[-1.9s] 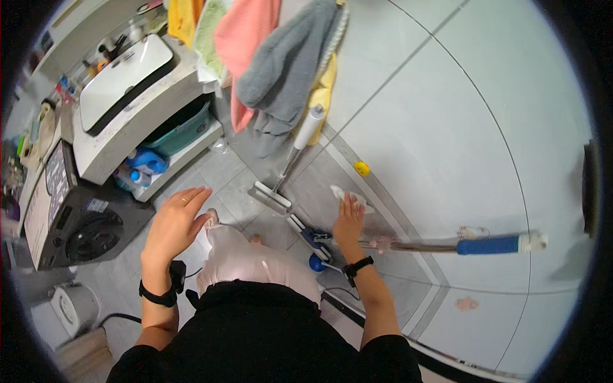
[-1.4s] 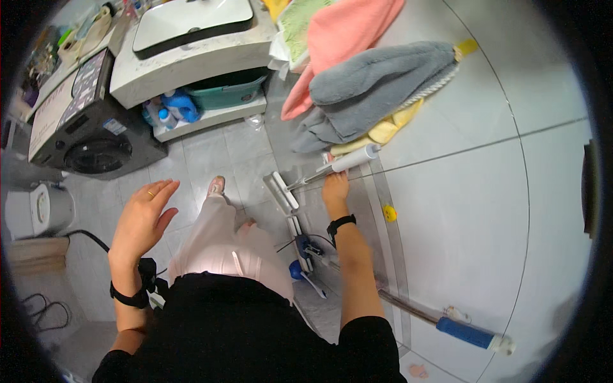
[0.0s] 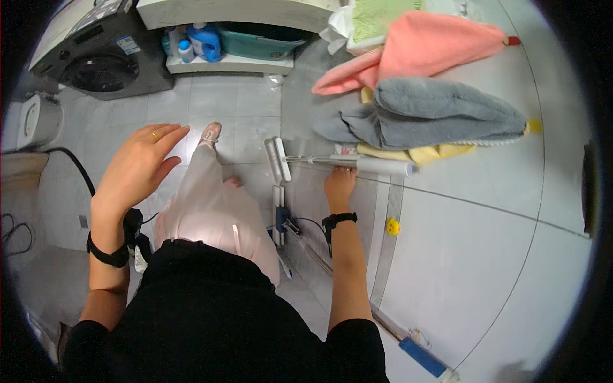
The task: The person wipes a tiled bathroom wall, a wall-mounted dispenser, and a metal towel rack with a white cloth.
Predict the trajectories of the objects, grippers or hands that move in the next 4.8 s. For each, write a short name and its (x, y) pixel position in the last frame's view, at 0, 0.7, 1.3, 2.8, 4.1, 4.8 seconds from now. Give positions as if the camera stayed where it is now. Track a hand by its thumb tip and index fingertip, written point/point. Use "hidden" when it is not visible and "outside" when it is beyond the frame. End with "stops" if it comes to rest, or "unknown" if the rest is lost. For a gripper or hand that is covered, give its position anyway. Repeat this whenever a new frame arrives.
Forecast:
white cleaning cloth: (345, 156) (328, 240) (357, 192) (459, 213) (502, 232) (428, 202)
left hand: (172, 160)/(185, 127) (210, 146)/(236, 119) (192, 154)/(213, 125) unknown
right hand: (332, 173)/(339, 161) (313, 250)/(321, 236) (336, 203)/(347, 187) (434, 181)/(469, 195) (489, 188)/(515, 210) (396, 177)/(421, 187)

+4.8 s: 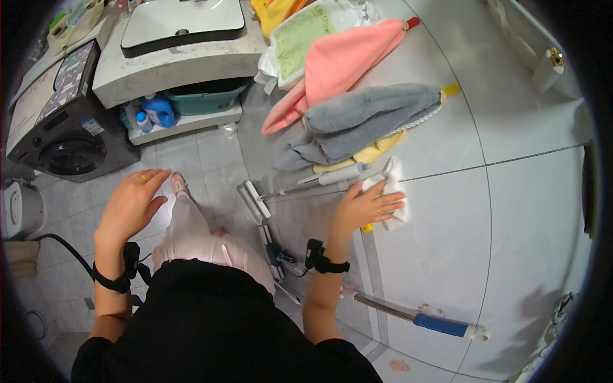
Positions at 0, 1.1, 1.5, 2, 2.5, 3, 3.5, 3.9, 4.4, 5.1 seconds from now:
white cleaning cloth: (391, 192) (460, 181) (551, 166) (547, 167) (473, 175) (379, 192) (334, 201) (425, 177) (471, 219) (466, 285)
left hand: (161, 201)/(167, 172) (162, 188)/(167, 162) (153, 182)/(159, 160) (159, 176)/(168, 153) (176, 171)/(184, 149) (179, 163)/(189, 143) (172, 162)/(182, 139) (184, 164)/(195, 142) (201, 155)/(216, 136) (241, 190)/(257, 172)
right hand: (354, 182)/(380, 181) (431, 155)/(456, 162) (541, 117)/(555, 138) (531, 115)/(549, 140) (445, 144)/(472, 160) (349, 174)/(370, 181) (312, 191)/(328, 193) (395, 157)/(417, 165) (449, 194)/(467, 199) (457, 271)/(471, 277)

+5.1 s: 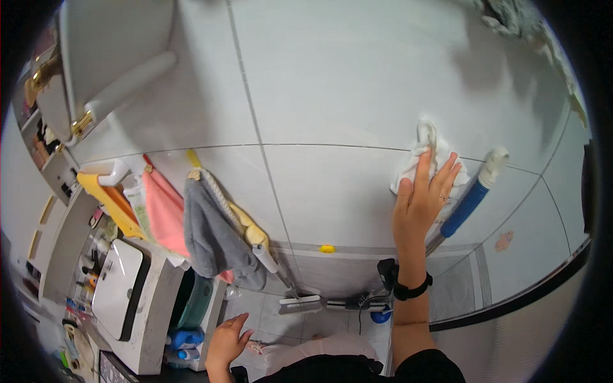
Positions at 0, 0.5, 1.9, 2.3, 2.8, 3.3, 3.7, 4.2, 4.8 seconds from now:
white cleaning cloth: (429, 163) (315, 150) (289, 72) outside (299, 80) (311, 133) (317, 163) (324, 205) (332, 244)
left hand: (252, 333)/(245, 315) (238, 343)/(228, 329) (207, 317)/(203, 301) (202, 320)/(199, 305) (206, 321)/(206, 305) (202, 323)/(200, 307) (200, 325)/(198, 309) (211, 316)/(210, 298) (209, 319)/(209, 303)
right hand: (403, 177)/(423, 151) (281, 178)/(288, 150) (249, 99)/(271, 64) (257, 4)/outside (283, 101)/(298, 65) (300, 154)/(313, 123) (306, 186)/(318, 160) (308, 225)/(317, 207) (312, 256)/(319, 243)

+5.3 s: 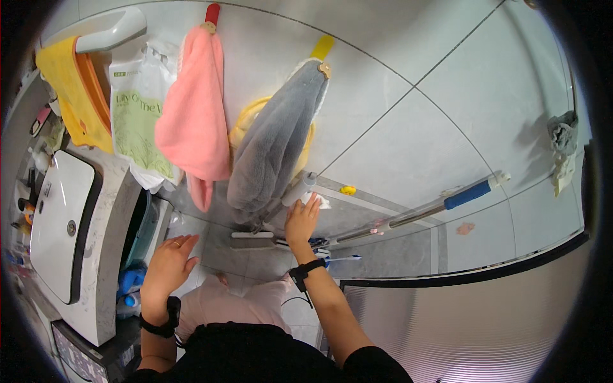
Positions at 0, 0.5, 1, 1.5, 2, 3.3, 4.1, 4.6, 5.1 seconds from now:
white cleaning cloth: (314, 200) (334, 174) (322, 194) (359, 147) (455, 54) (447, 58) (363, 145) (337, 175) (381, 226)
left hand: (195, 260)/(194, 237) (186, 258)/(184, 236) (186, 259)/(183, 237) (190, 255)/(188, 232) (189, 260)/(189, 238) (193, 260)/(194, 237) (188, 261)/(187, 238) (187, 263)/(185, 241) (181, 266)/(178, 243)
right hand: (289, 209)/(299, 197) (310, 188)/(322, 172) (297, 203)/(306, 191) (335, 162)/(358, 143) (438, 67)/(457, 47) (426, 66)/(449, 49) (335, 159)/(356, 143) (312, 190)/(326, 172) (370, 246)/(390, 217)

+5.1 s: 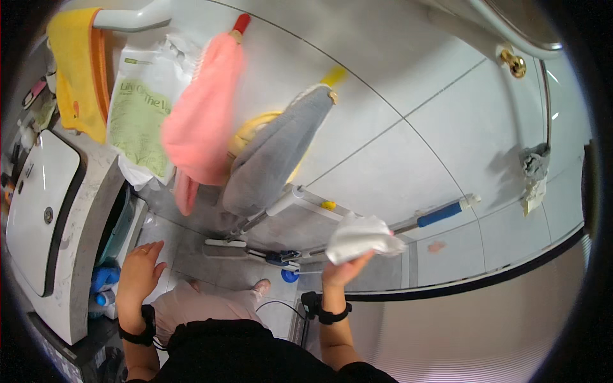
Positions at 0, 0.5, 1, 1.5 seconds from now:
white cleaning cloth: (362, 238) (334, 237) (225, 283) (212, 268)
left hand: (163, 267)/(161, 243) (182, 263)/(185, 235) (225, 304)/(232, 239) (211, 270)/(216, 255)
right hand: (352, 256)/(370, 231) (371, 259)/(350, 214) (241, 284)/(223, 272) (238, 270)/(231, 256)

